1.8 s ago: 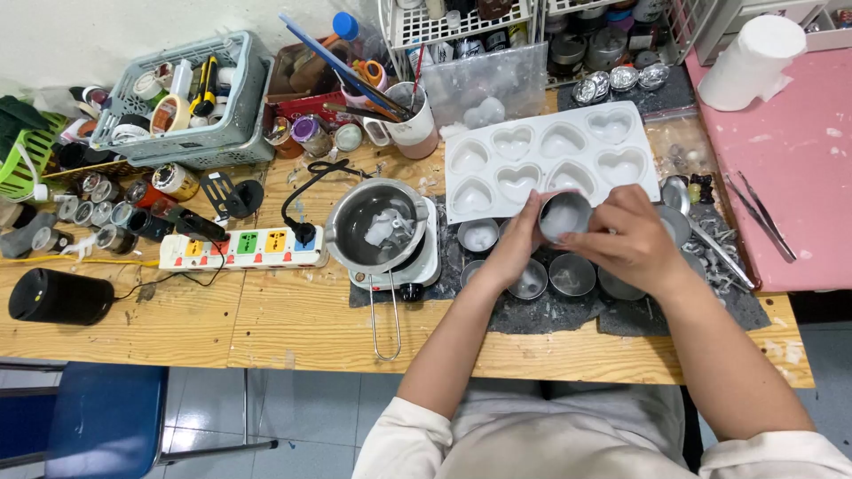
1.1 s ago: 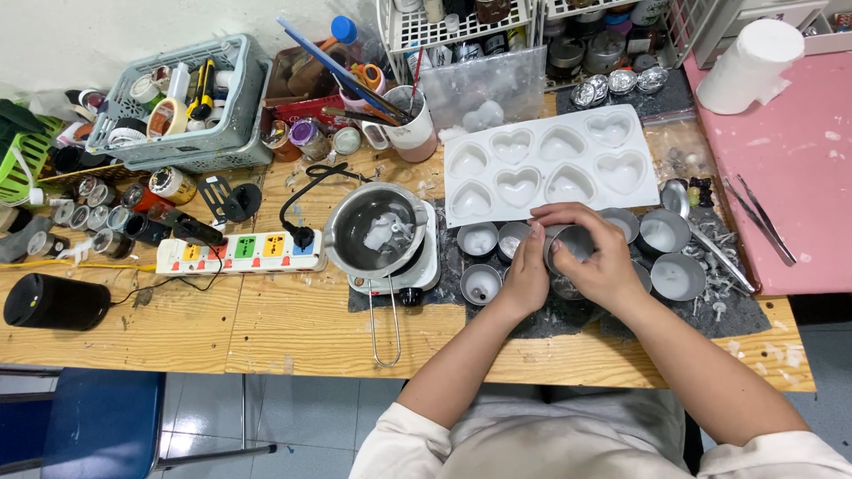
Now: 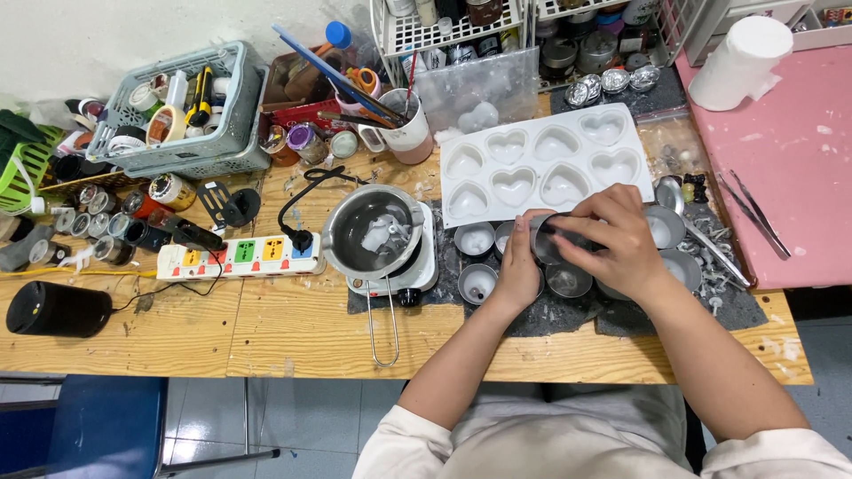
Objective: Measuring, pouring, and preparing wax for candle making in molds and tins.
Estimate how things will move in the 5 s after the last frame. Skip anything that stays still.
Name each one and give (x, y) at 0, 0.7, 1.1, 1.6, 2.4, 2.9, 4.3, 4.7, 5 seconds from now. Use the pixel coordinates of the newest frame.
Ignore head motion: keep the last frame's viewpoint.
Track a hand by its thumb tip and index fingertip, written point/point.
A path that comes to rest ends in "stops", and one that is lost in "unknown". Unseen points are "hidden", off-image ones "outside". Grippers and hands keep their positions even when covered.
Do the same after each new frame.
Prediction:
small round metal candle tin: (552, 238) (548, 231) (546, 234) (551, 239) (563, 198) (562, 202) (552, 219) (560, 222) (565, 219)
long metal spoon: (699, 234) (699, 234) (699, 234) (713, 235) (732, 166) (631, 217) (546, 226) (553, 235) (546, 221)
small dark candle decoration: (549, 228) (703, 183) (701, 175) (701, 175) hidden hidden hidden hidden hidden
left hand: (519, 218)/(555, 216) (513, 208)/(550, 211) (511, 207)/(563, 225) (522, 208)/(569, 225) (534, 173)/(589, 181) (528, 180)/(568, 182) (525, 188)/(560, 204) (544, 194)/(570, 210) (540, 188)/(575, 196)
right hand: (557, 242)/(556, 221) (705, 200)/(719, 189) (691, 217)/(710, 212) (693, 225)/(699, 215) (721, 157)/(724, 147) (625, 199)/(624, 190) (566, 227)/(593, 219) (574, 229)/(603, 223) (577, 224)/(603, 212)

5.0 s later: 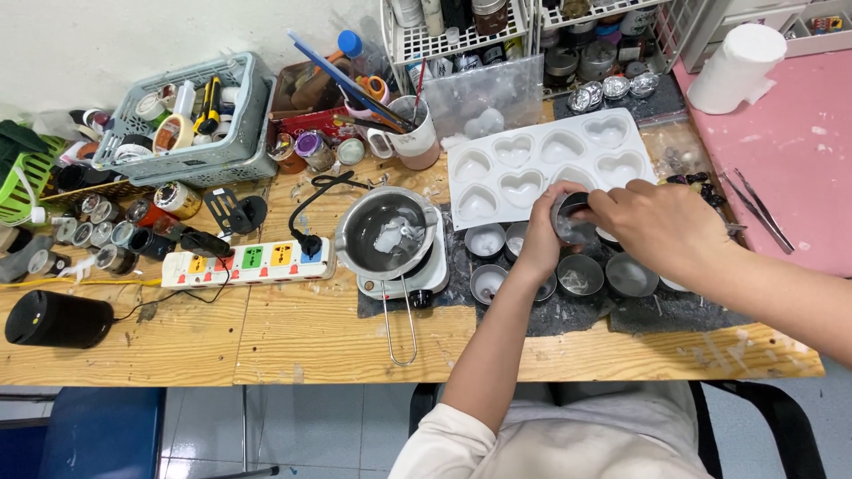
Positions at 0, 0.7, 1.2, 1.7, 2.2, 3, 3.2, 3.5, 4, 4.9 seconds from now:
small round metal candle tin: (574, 218) (561, 224) (562, 221) (547, 202) (558, 188) (553, 208) (563, 212) (562, 219) (555, 221) (562, 212)
long metal spoon: (580, 204) (566, 209) (572, 222) (570, 196) (469, 184) (622, 190) (571, 205) (568, 213) (571, 214) (579, 211)
left hand: (548, 189)/(582, 196) (532, 202)/(568, 202) (543, 193)/(578, 201) (513, 191)/(547, 187) (518, 185)/(550, 193) (520, 189)/(566, 190) (529, 189)/(572, 191) (531, 194)/(570, 201) (536, 211)/(562, 201) (536, 196)/(564, 198)
right hand: (588, 221)/(613, 210) (574, 229)/(603, 218) (610, 225)/(610, 217) (558, 208)/(587, 208) (425, 213)/(476, 195) (598, 192)/(617, 184) (605, 209)/(603, 196) (604, 220)/(605, 211) (599, 225)/(596, 219) (602, 227)/(601, 221)

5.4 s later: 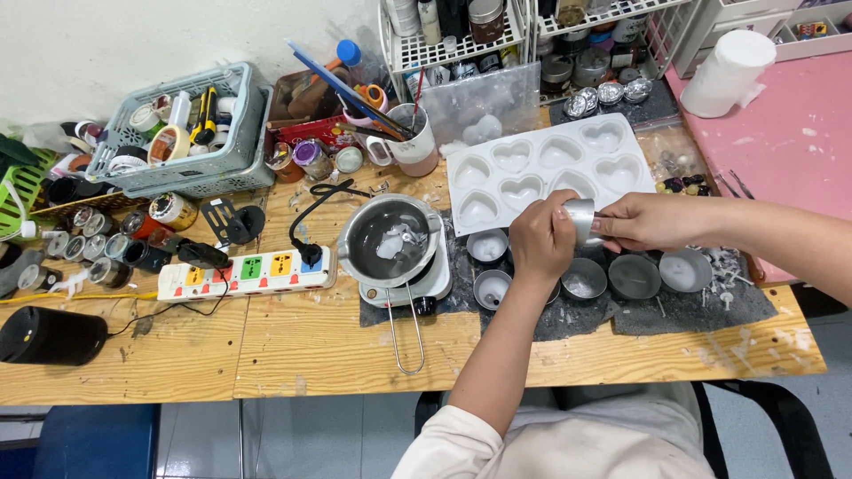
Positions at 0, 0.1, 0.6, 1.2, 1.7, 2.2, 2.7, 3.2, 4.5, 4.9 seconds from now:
small round metal candle tin: (578, 220) (571, 218) (545, 208) (567, 191) (558, 218) (564, 214) (552, 209) (541, 218) (567, 221) (578, 234)
long metal spoon: (602, 216) (594, 217) (607, 198) (447, 209) (466, 174) (624, 203) (604, 183) (599, 198) (577, 221) (591, 237)
left hand: (560, 205)/(575, 199) (550, 203)/(571, 198) (512, 193)/(552, 189) (546, 200)/(546, 190) (518, 192)/(563, 194) (528, 190)/(575, 197) (519, 214)/(537, 185) (502, 205)/(540, 191) (539, 191)/(579, 214) (563, 216)/(592, 223)
right hand: (585, 227)/(616, 252) (584, 223)/(614, 251) (582, 190)/(610, 226) (424, 228)/(469, 212) (450, 201)/(490, 172) (627, 208)/(613, 189) (608, 195)/(605, 193) (610, 206)/(605, 195) (609, 230)/(617, 227) (619, 245)/(616, 241)

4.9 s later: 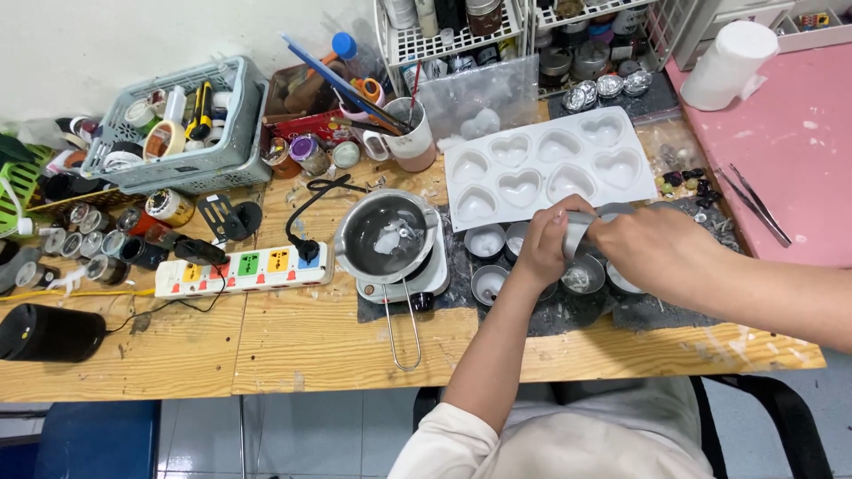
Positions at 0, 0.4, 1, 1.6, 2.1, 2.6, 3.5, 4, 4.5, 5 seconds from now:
small round metal candle tin: (576, 233) (573, 229) (575, 233) (550, 230) (549, 205) (548, 185) (543, 209) (573, 196) stops
long metal spoon: (590, 236) (587, 236) (648, 277) (636, 269) (535, 201) (413, 208) (560, 165) (645, 202) (640, 200) (625, 206)
left hand: (561, 214)/(591, 222) (551, 209)/(589, 219) (555, 215)/(591, 219) (515, 222)/(561, 204) (492, 200)/(535, 215) (518, 192)/(534, 180) (510, 191)/(559, 205) (538, 190)/(570, 175) (542, 184)/(584, 174) (532, 183)/(577, 176)
right hand: (618, 244)/(615, 240) (583, 246)/(595, 247) (585, 244)/(595, 272) (580, 241)/(585, 269) (479, 174)/(493, 205) (404, 222)/(440, 207) (557, 188)/(566, 166) (639, 207)/(625, 192) (619, 203)/(609, 184) (619, 203)/(608, 176)

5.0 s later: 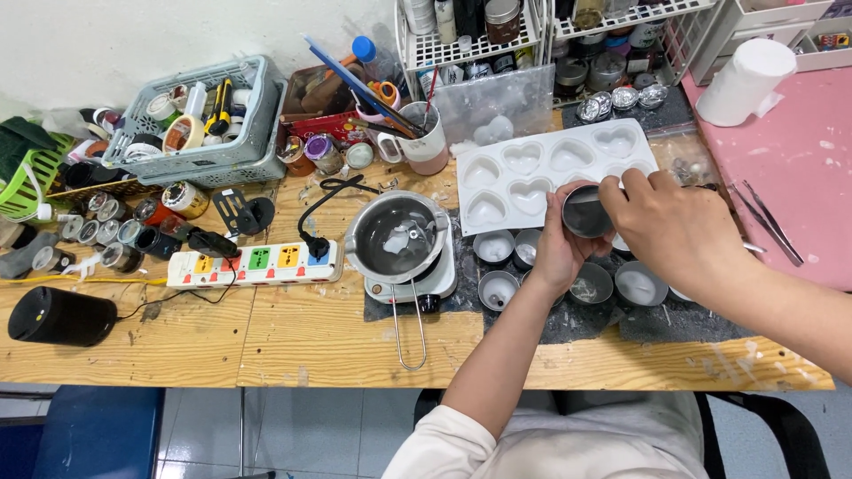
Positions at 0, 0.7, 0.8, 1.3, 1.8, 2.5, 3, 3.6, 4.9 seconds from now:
small round metal candle tin: (587, 212) (570, 216) (573, 217) (568, 213) (581, 221) (578, 222) (577, 222) (588, 225) (577, 223)
long metal spoon: (639, 218) (573, 207) (575, 203) (569, 204) (580, 204) (632, 218) (580, 208) (598, 206) (603, 207)
left hand: (546, 192)/(592, 187) (543, 193)/(581, 202) (545, 194)/(581, 199) (540, 190)/(581, 196) (556, 191)/(588, 205) (551, 192)/(592, 211) (546, 195)/(581, 203) (564, 197)/(594, 212) (551, 192)/(595, 213)
right hand: (633, 215)/(623, 188) (607, 207)/(605, 195) (606, 201)/(603, 189) (604, 210)/(601, 197) (614, 194)/(608, 187) (620, 216)/(620, 199) (606, 209)/(616, 205) (604, 211)/(625, 212) (618, 214)/(629, 202)

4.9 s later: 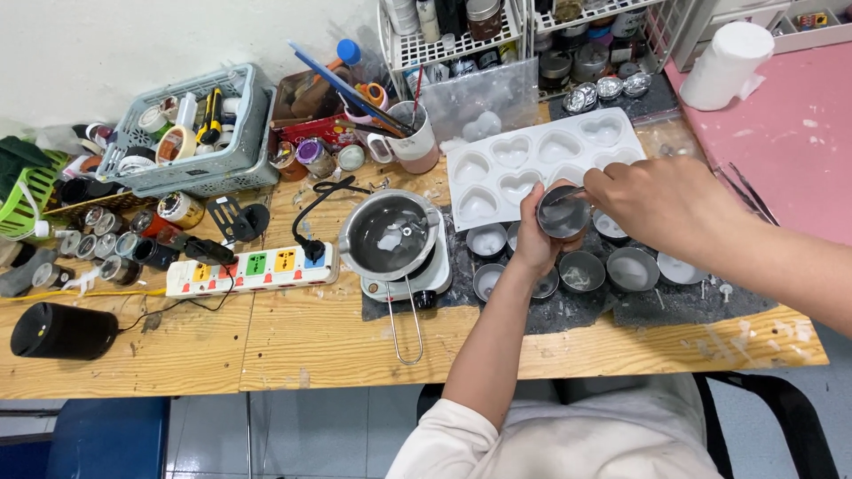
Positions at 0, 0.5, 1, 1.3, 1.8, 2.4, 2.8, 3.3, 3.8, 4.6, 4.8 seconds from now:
long metal spoon: (586, 193) (576, 216) (580, 198) (569, 204) (581, 200) (575, 203) (572, 208) (593, 219) (536, 208) (484, 159) (563, 150)
left hand: (537, 182)/(580, 201) (528, 184)/(572, 201) (533, 187)/(575, 192) (529, 194)/(564, 192) (541, 191)/(578, 203) (537, 190)/(574, 193) (543, 188)/(578, 201) (538, 181)/(571, 194) (548, 194)/(570, 206) (544, 182)/(573, 210) (537, 182)/(588, 207)
right hand: (600, 199)/(610, 187) (615, 210)/(621, 206) (615, 205)/(618, 204) (599, 205)/(605, 202) (584, 208)/(612, 210) (606, 209)/(606, 205) (600, 219)/(599, 212) (586, 215)/(605, 219) (514, 199)/(539, 232) (483, 166)/(487, 159) (569, 162)/(565, 148)

